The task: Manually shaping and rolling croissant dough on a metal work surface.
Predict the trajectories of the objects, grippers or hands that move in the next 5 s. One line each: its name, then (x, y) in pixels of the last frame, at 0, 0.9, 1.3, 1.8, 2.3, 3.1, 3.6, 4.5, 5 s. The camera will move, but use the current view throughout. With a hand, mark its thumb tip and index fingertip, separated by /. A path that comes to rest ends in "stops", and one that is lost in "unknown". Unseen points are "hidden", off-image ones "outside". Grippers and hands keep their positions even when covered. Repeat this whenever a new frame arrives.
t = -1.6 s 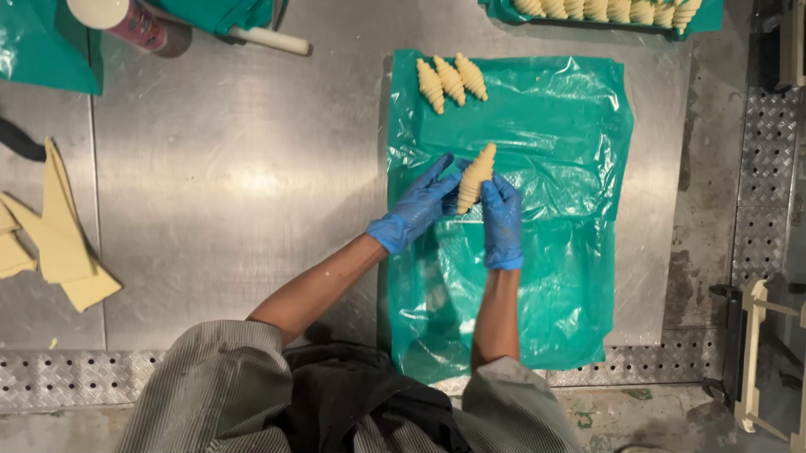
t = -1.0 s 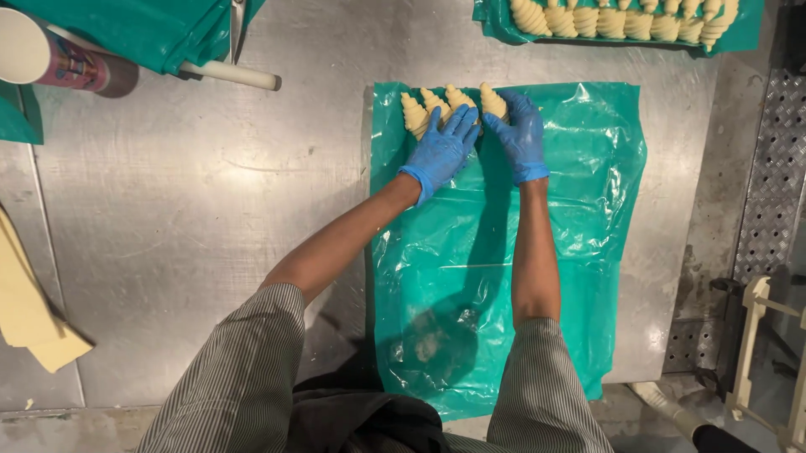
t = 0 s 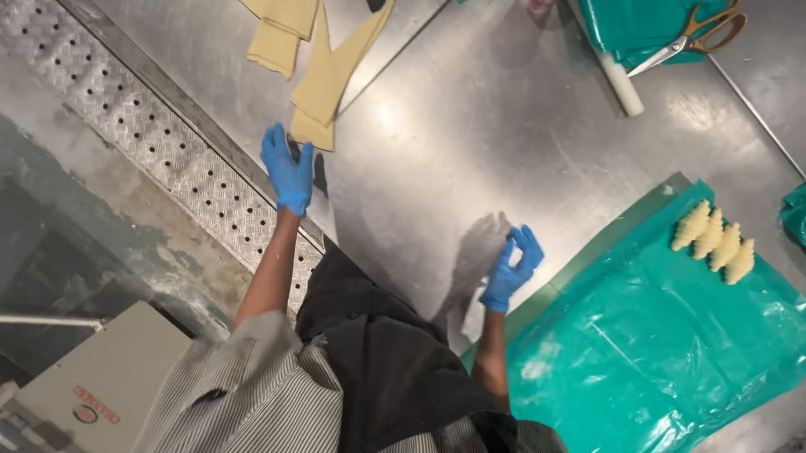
croissant dough piece: (325, 73) (361, 133) (388, 173) (395, 195) (426, 195) (429, 201) (435, 196) (464, 156) (461, 162)
flat dough triangle: hidden (361, 137) (396, 180) (692, 191) (569, 165) stops
left hand: (318, 149)/(286, 126) (347, 152)/(345, 138) (376, 177)/(382, 160) (374, 184)/(386, 177) (410, 192)/(417, 181) (399, 264)/(399, 230) (413, 272)/(424, 229) stops
right hand: (516, 241)/(524, 231) (343, 181)/(369, 150) (396, 186)/(399, 172) (709, 201)/(707, 197) (446, 212)/(408, 217) (452, 172)/(438, 166) (461, 163)/(447, 161) (541, 45)/(522, 49) (554, 31)/(543, 33)

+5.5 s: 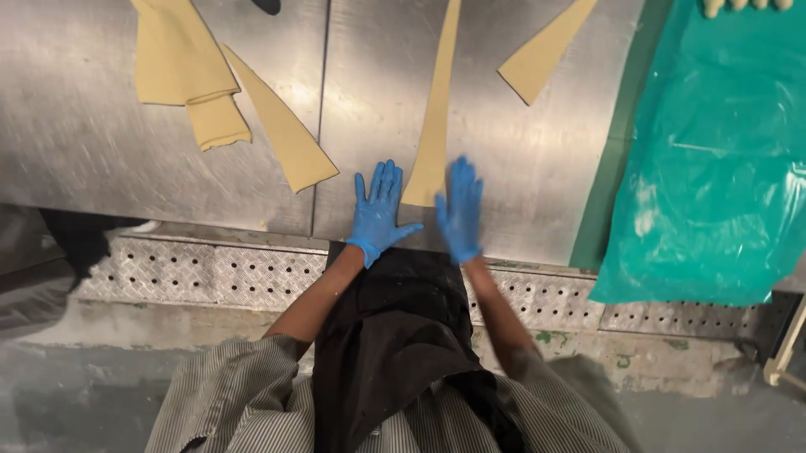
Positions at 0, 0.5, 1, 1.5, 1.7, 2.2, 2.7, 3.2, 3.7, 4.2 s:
left hand: (422, 229)/(396, 169) (415, 239)/(394, 178) (411, 263)/(404, 201) (419, 252)/(407, 192) (417, 252)/(408, 192) (422, 250)/(413, 188) (424, 245)/(414, 184) (423, 238)/(415, 179) stops
right hand: (437, 194)/(459, 163) (418, 221)/(443, 190) (409, 239)/(419, 202) (404, 227)/(417, 191) (405, 226)/(418, 190) (406, 219)/(418, 184) (408, 215)/(418, 181) (410, 211)/(419, 177) stops

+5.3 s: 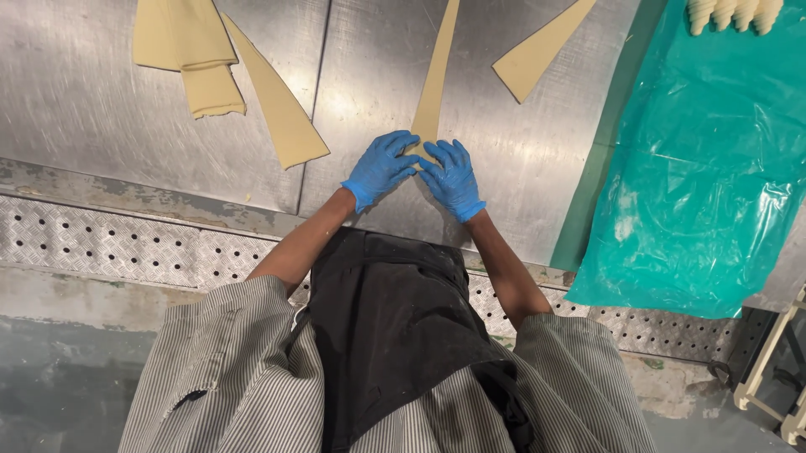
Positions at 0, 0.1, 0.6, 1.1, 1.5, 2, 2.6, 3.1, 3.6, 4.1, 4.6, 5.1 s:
croissant dough piece: (426, 126) (425, 126) (423, 126) (424, 124) (426, 125) (429, 123) (452, 152) (484, 196) (511, 211) (505, 212) stops
left hand: (414, 174)/(419, 154) (411, 177)/(418, 160) (412, 173)/(417, 158) (416, 170)/(422, 152) (416, 168)/(421, 152) (424, 166)/(429, 140) (444, 147)/(451, 133) (468, 194)/(485, 169) (492, 216)/(505, 175) (486, 215)/(502, 176) (490, 223)/(505, 180) (490, 225)/(506, 184)
right hand: (422, 175)/(419, 159) (422, 174)/(420, 158) (421, 173)/(421, 156) (422, 170)/(423, 151) (424, 165)/(425, 147) (426, 163)/(430, 148) (449, 162)/(476, 107) (493, 217)/(506, 136) (512, 239)/(520, 144) (518, 233)/(524, 141) (511, 237)/(522, 147) (509, 236)/(522, 148)

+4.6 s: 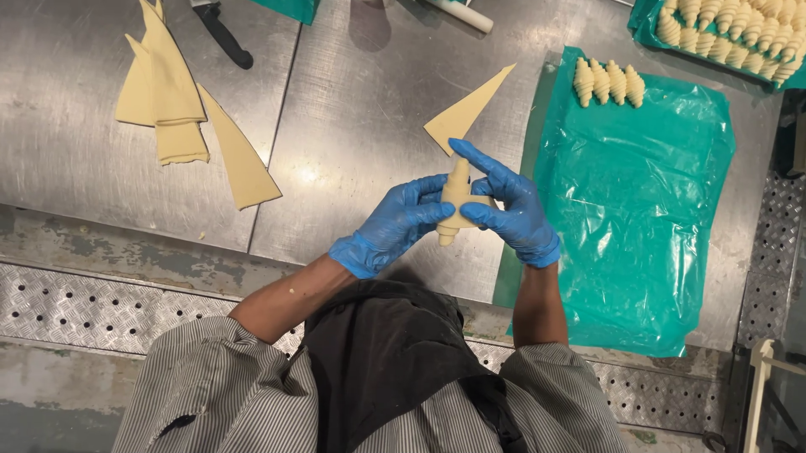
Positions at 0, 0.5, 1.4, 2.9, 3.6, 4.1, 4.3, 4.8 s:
croissant dough piece: (455, 201) (456, 201) (459, 207) (468, 205) stops
left hand: (447, 210)/(457, 184) (447, 211)/(458, 186) (451, 214)/(463, 188) (458, 215)/(468, 191) (461, 218)/(470, 192) stops
right hand: (462, 213)/(463, 146) (461, 212)/(463, 146) (466, 216)/(469, 151) (477, 214)/(484, 150) (480, 217)/(490, 154) (484, 216)/(496, 154) stops

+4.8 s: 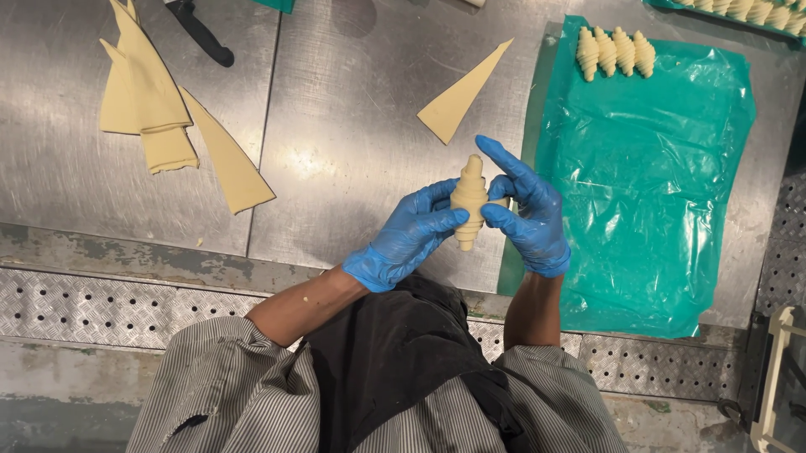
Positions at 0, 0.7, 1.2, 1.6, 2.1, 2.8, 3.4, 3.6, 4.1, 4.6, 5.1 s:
croissant dough piece: (469, 203) (468, 206) (475, 204) (477, 199) (491, 198) (590, 219) (633, 74) (632, 70) (644, 76) (636, 96) (656, 91)
flat dough triangle: (457, 99) (457, 99) (457, 99) (457, 99) (457, 99) (457, 99) (457, 99) (457, 99) (457, 99) (432, 110) (435, 126)
left hand: (459, 215)/(468, 186) (463, 218)/(475, 187) (463, 219)/(473, 190) (466, 217)/(473, 185) (472, 211)/(480, 185) (583, 200)/(579, 189) (708, 166)/(704, 165) (687, 158)/(685, 159) (657, 163)/(657, 163) (427, 131)/(419, 101) (433, 147)/(430, 137)
right hand: (479, 212)/(490, 147) (480, 215)/(498, 146) (488, 213)/(503, 149) (493, 209)/(510, 148) (507, 213)/(525, 150) (605, 217)/(576, 201) (623, 78)/(642, 66) (623, 75)/(642, 63) (639, 69)/(647, 63) (633, 94)/(659, 82) (475, 211)/(468, 202)

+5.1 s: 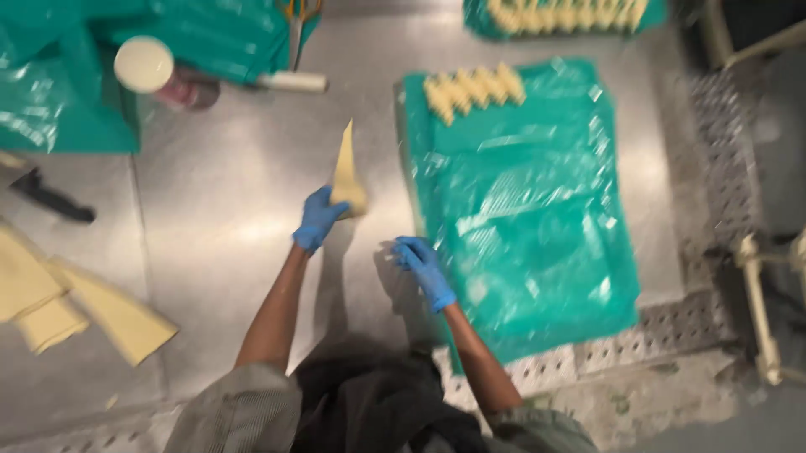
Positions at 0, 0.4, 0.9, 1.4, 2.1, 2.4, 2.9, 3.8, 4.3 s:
flat dough triangle: (346, 182) (378, 272) (346, 267) (347, 316) (332, 277) (339, 281) (333, 273) (322, 236) (323, 231)
left hand: (348, 206)/(343, 196) (375, 285)/(375, 268) (363, 298)/(334, 255) (312, 318)/(354, 304) (329, 302)/(337, 293) (339, 321)/(350, 315) (367, 339)/(345, 302) stops
right hand: (403, 250)/(398, 241) (380, 247)/(358, 251) (365, 248)/(345, 249) (372, 281)/(340, 302) (315, 233)/(302, 233) (322, 245)/(313, 245) (322, 241)/(313, 246) (292, 120)/(281, 131) (289, 91)/(279, 103)

